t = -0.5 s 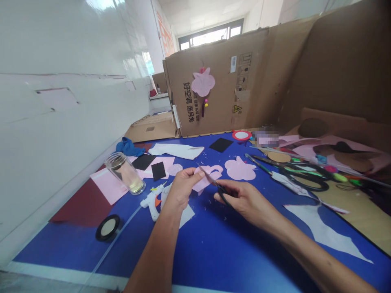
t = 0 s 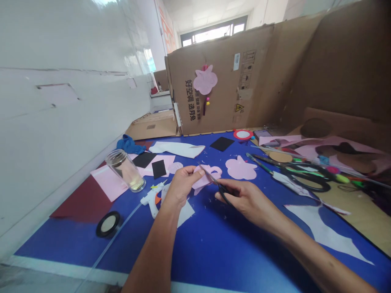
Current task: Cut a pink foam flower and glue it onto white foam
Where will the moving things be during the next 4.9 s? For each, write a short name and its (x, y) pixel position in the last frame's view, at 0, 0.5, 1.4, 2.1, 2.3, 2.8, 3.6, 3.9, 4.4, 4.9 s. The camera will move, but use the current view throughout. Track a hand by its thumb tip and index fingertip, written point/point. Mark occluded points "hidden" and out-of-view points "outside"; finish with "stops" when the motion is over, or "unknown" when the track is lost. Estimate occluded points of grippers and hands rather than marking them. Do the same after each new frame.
right hand: (216, 195)/(209, 185) (218, 195)/(210, 185) (216, 194)/(210, 184) (217, 194)/(212, 182) (218, 194)/(212, 183) (216, 196)/(212, 189) (217, 196)/(215, 191) stops

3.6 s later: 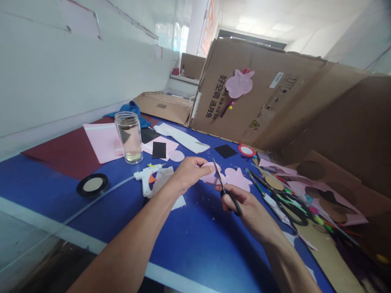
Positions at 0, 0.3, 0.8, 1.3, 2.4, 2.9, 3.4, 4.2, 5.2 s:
left hand: (216, 168)/(209, 174) (216, 168)/(208, 174) (216, 169)/(210, 175) (216, 169)/(210, 174) (213, 173)/(209, 177) (214, 174)/(211, 178) (213, 177)/(211, 179) (218, 168)/(212, 171) (215, 169)/(210, 172)

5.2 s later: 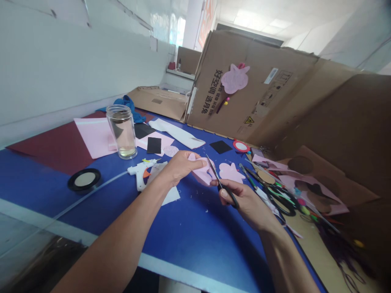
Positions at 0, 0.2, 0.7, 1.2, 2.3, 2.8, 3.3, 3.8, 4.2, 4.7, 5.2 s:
pink foam flower with offcut edge: (202, 170) (201, 173) (200, 175) (200, 175) (206, 158) (203, 163) (203, 164) (203, 164) (205, 166) (202, 170) (200, 171)
black-handled scissors: (221, 184) (220, 185) (221, 188) (222, 189) (224, 167) (223, 175) (221, 177) (221, 178) (222, 179) (221, 181) (220, 183)
left hand: (209, 163)/(203, 167) (209, 163)/(202, 167) (207, 167)/(203, 170) (207, 168)/(204, 170) (205, 153)/(200, 149) (208, 158)/(200, 157) (210, 159)/(200, 156) (208, 159)/(200, 155) (211, 163)/(204, 161) (209, 162)/(205, 162) (207, 161)/(205, 162)
right hand: (217, 190)/(210, 186) (217, 191)/(210, 187) (219, 195)/(210, 190) (219, 197)/(210, 191) (219, 171)/(217, 179) (220, 179)/(211, 176) (217, 183)/(209, 178) (217, 184)/(209, 179) (218, 184)/(209, 180) stops

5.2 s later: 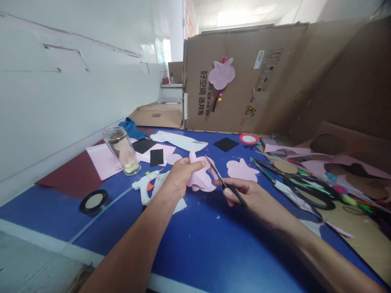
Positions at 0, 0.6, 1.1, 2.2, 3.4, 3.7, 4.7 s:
right hand: (220, 189)/(213, 185) (221, 190)/(213, 187) (220, 192)/(214, 189) (220, 193)/(213, 188) (220, 197)/(219, 197) (222, 196)/(218, 197) (223, 195)/(217, 191)

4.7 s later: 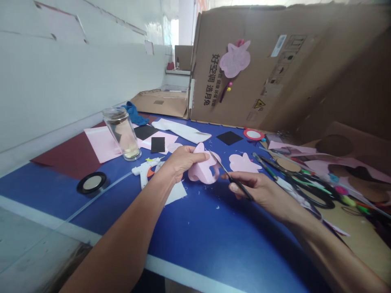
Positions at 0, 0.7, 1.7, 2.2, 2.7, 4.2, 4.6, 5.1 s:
pink foam flower with offcut edge: (203, 166) (203, 168) (202, 167) (211, 156) (220, 139) (208, 139) (205, 142) (203, 143)
black-handled scissors: (231, 178) (231, 181) (232, 183) (234, 172) (240, 161) (234, 166) (230, 170) (228, 171)
left hand: (210, 156)/(207, 159) (209, 159)/(206, 159) (209, 159)/(206, 161) (201, 144)/(196, 141) (218, 158)/(223, 158) (212, 144)/(210, 146) (215, 147)/(210, 148) (217, 147)/(208, 146)
right hand: (226, 185)/(219, 182) (226, 187)/(218, 182) (227, 189)/(220, 186) (229, 178)/(224, 176) (234, 167)/(228, 163) (230, 174)/(223, 174) (226, 177)/(218, 174) (224, 177)/(217, 175)

